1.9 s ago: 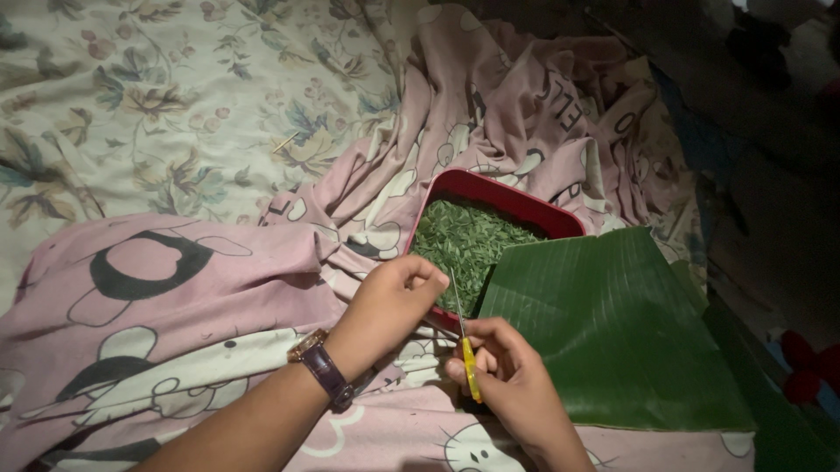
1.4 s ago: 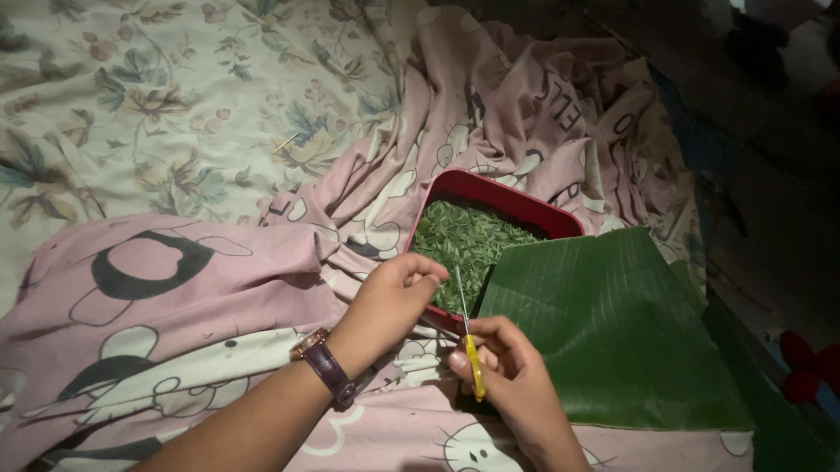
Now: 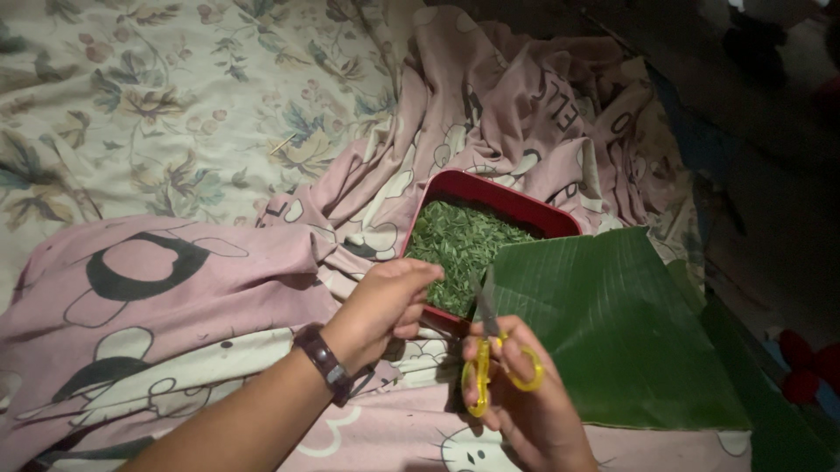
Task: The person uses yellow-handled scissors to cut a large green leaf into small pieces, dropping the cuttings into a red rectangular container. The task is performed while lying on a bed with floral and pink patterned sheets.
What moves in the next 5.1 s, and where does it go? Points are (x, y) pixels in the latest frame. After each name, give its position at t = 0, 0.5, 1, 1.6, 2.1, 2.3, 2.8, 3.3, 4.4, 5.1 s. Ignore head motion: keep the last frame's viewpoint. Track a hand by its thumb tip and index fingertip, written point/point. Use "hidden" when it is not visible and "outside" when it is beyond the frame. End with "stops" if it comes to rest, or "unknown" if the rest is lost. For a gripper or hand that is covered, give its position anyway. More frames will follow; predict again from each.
yellow-handled scissors: (492, 334) (515, 425) (489, 435) (464, 445) (466, 436) (470, 427) (475, 408) (479, 383) (487, 309) (493, 297)
thin green leaf strip: hidden hidden hidden hidden hidden (459, 391) (457, 388) (462, 352) (462, 334) (460, 326)
left hand: (433, 272)/(434, 281) (461, 376)/(443, 384) (459, 377)/(444, 383) (460, 381)/(445, 386) (458, 384)/(445, 388) (454, 382)/(444, 385) (451, 388)/(440, 389) (448, 387)/(438, 390) (440, 394)/(433, 392) (444, 386)/(429, 387)
right hand: (511, 340)/(481, 333) (507, 448)/(509, 431) unknown

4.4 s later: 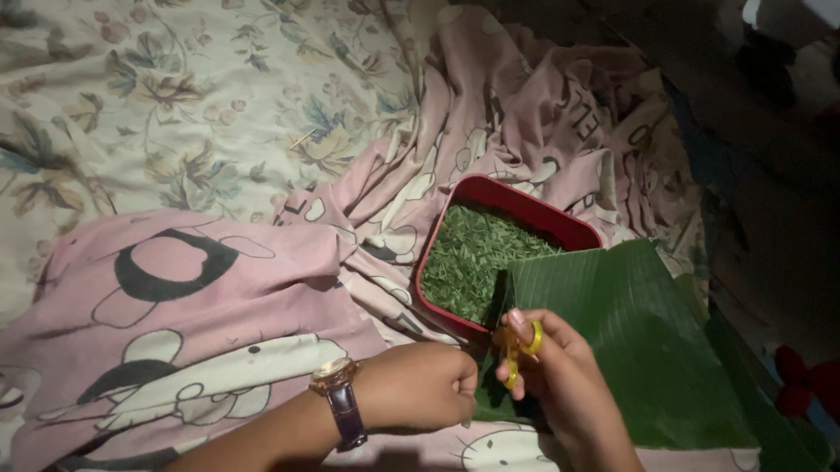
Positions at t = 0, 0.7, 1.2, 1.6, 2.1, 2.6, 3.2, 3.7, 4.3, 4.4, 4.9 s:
yellow-handled scissors: (511, 324) (516, 311) (517, 308) (518, 303) (523, 300) (530, 300) (524, 301) (522, 301) (521, 301) (519, 305) (509, 304)
thin green leaf strip: (487, 349) (484, 340) (485, 336) (479, 327) (479, 328) (471, 327) stops
left hand: (465, 409)/(456, 406) (468, 402)/(451, 401) (496, 325)/(485, 333) (486, 327)/(475, 336) (477, 323)/(469, 329) (472, 316)/(464, 321) (470, 311)/(468, 324) stops
right hand: (518, 317)/(504, 324) (522, 303)/(512, 308) (518, 306)/(509, 311) (517, 304)/(508, 308) (525, 298)/(513, 298) (539, 301)/(524, 299) (518, 316)/(513, 302) (510, 314)/(514, 300) (505, 313)/(512, 305) (505, 315)/(511, 308) (497, 318)/(503, 308)

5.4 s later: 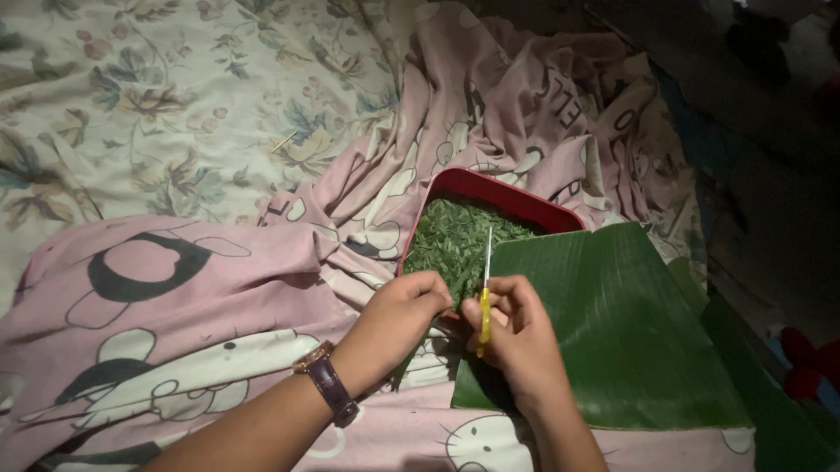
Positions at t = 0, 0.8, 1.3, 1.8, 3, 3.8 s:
yellow-handled scissors: (486, 291) (487, 294) (482, 299) (469, 301) (480, 300) (472, 312)
right hand: (470, 306)/(480, 295) (470, 308)/(480, 298) (465, 314)/(477, 301) (455, 316)/(468, 302) (461, 319)/(474, 305) (456, 328)/(467, 313)

